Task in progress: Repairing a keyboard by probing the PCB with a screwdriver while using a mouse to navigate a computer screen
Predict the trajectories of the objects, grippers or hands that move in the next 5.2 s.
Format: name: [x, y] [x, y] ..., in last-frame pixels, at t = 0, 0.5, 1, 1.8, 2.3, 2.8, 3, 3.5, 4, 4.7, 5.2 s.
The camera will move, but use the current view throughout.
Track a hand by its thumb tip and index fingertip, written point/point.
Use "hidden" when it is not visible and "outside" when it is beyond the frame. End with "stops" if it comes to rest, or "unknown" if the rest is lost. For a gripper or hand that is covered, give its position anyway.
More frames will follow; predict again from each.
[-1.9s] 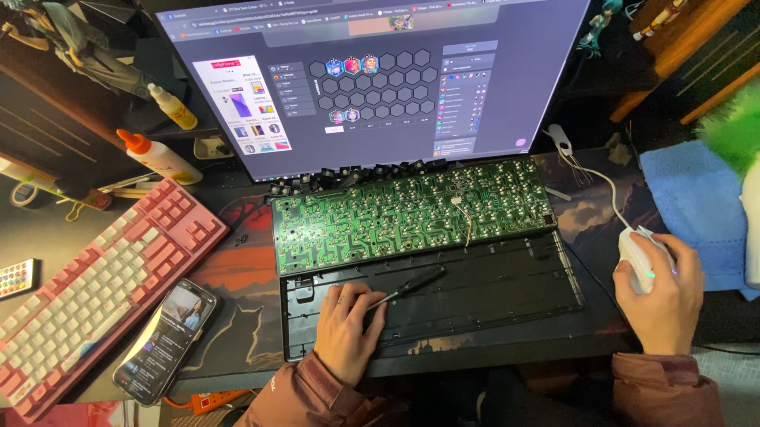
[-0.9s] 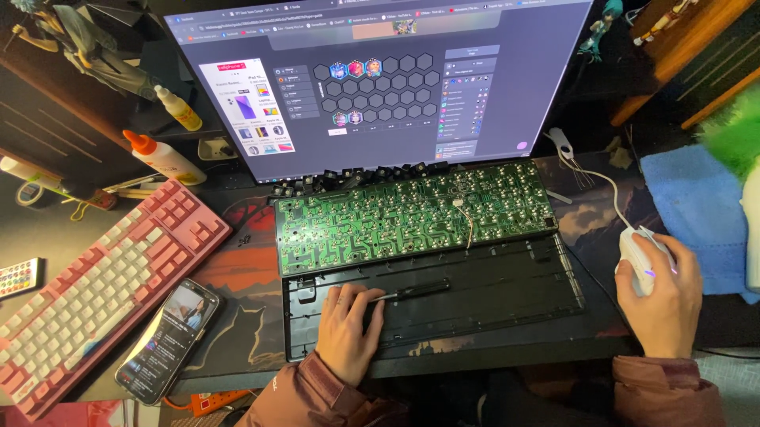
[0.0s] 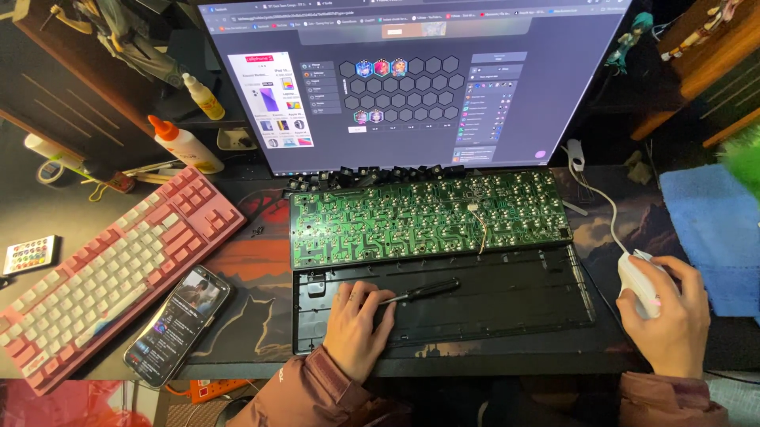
white wired computer mouse: [639, 283] [639, 283] [639, 283] [648, 277] [649, 277] [649, 277] [647, 279] [656, 279] [657, 280] [648, 280] [647, 281]
right hand: [637, 292]/[632, 261] [636, 292]/[632, 258] [635, 291]/[631, 260] [638, 283]/[642, 256] [639, 279]/[648, 250] [641, 283]/[645, 252] [640, 287]/[644, 255] [650, 285]/[658, 252] [651, 288]/[657, 255] [640, 285]/[651, 251] [641, 285]/[646, 253]

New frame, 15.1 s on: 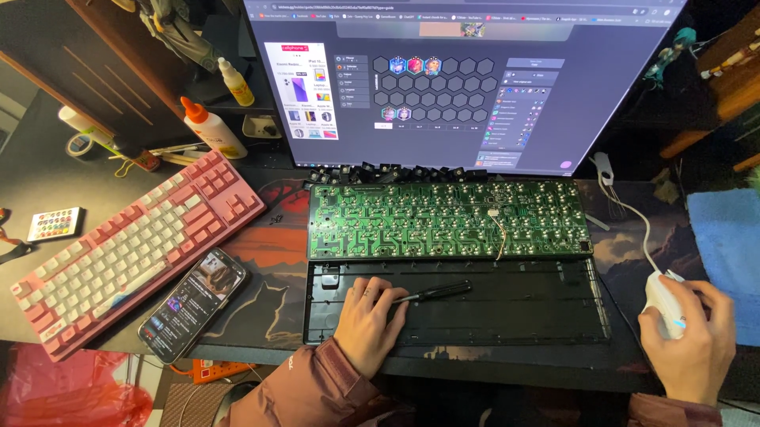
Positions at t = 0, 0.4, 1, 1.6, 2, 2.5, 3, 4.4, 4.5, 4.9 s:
white wired computer mouse: [665, 304] [664, 304] [664, 304] [664, 303] [669, 303] [669, 303] [666, 304] [673, 298] [669, 298] [683, 301]
right hand: [659, 310]/[665, 280] [660, 309]/[664, 281] [659, 310]/[664, 280] [660, 311]/[665, 280] [663, 311]/[671, 277] [664, 309]/[670, 278] [659, 310]/[666, 280] [664, 302]/[674, 276] [661, 303]/[671, 277] [673, 304]/[686, 279]

